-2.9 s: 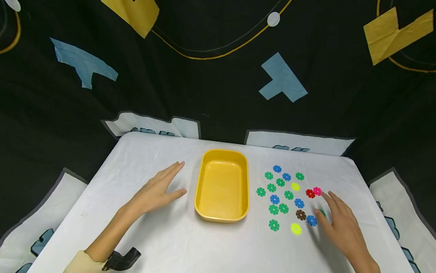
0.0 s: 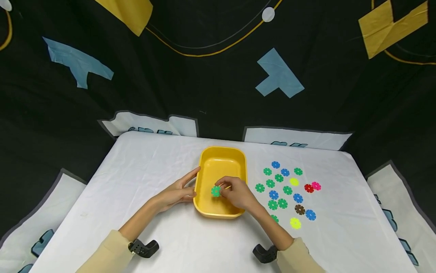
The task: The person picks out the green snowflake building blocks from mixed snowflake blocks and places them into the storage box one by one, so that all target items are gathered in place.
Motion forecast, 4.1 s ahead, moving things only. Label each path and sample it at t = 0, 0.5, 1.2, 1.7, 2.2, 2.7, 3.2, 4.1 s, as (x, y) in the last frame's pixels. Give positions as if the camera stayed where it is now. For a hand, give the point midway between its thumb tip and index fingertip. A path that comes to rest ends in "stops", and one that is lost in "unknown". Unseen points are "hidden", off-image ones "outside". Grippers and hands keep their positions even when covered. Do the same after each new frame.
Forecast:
green snowflake block: (217, 191) (211, 200) stops
right hand: (214, 188) (208, 195) (208, 196) (213, 189) (252, 196) (269, 214) (267, 217) (267, 218)

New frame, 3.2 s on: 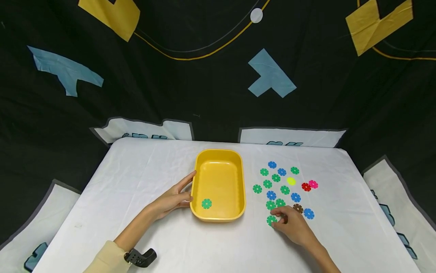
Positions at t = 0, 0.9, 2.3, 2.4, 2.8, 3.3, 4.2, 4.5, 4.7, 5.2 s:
green snowflake block: (271, 221) (271, 221) (220, 190) (218, 191) (212, 191) (210, 193) stops
right hand: (266, 218) (265, 220) (219, 187) (216, 186) (211, 187) (208, 189) (206, 187) (216, 180) (229, 179) (259, 194)

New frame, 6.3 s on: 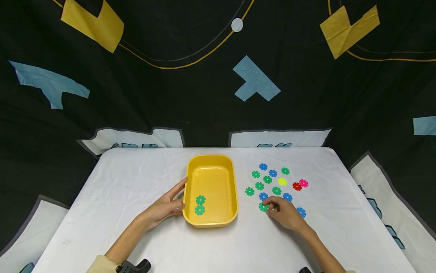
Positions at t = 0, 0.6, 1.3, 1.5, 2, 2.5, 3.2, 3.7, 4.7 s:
green snowflake block: (264, 207) (263, 206) (263, 206) (258, 199) (230, 181) (207, 183) (202, 188) stops
right hand: (259, 207) (258, 205) (256, 204) (251, 196) (225, 179) (205, 181) (199, 186) (199, 186) (250, 182)

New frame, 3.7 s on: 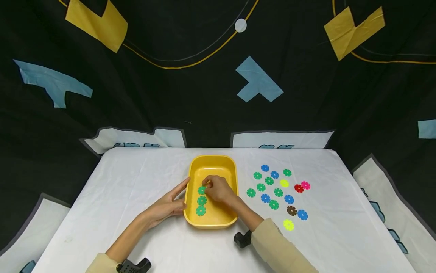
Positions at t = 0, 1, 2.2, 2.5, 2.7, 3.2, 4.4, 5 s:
green snowflake block: (274, 205) (274, 205) (275, 204) (274, 204) (271, 202) (247, 186) (207, 179) (204, 181)
right hand: (200, 187) (252, 183) (270, 204) (271, 203) (268, 199) (244, 184) (206, 176) (204, 178)

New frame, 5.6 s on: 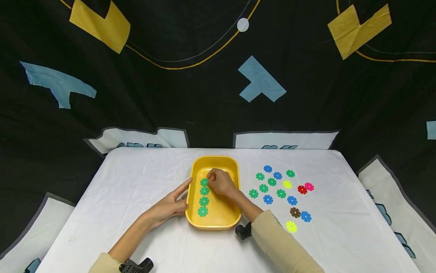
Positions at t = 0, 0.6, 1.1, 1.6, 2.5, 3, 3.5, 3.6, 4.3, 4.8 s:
green snowflake block: (264, 188) (264, 188) (264, 188) (264, 188) (263, 188) (242, 173) (217, 172) (214, 172) (209, 174) (207, 174)
right hand: (205, 179) (226, 170) (258, 181) (261, 186) (257, 187) (238, 171) (216, 169) (213, 170) (207, 172) (205, 173)

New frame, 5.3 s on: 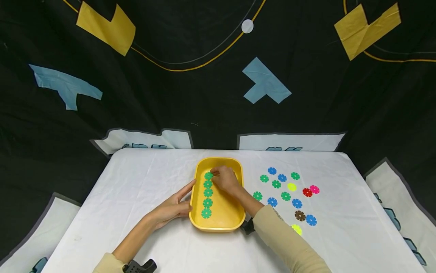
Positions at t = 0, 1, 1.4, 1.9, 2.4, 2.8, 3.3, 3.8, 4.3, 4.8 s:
green snowflake block: (258, 196) (258, 196) (258, 196) (258, 196) (257, 196) (255, 194) (243, 186) (222, 204) (220, 211) (219, 212)
right hand: (207, 174) (252, 185) (256, 195) (255, 195) (253, 196) (251, 191) (238, 183) (220, 200) (215, 206) (218, 199)

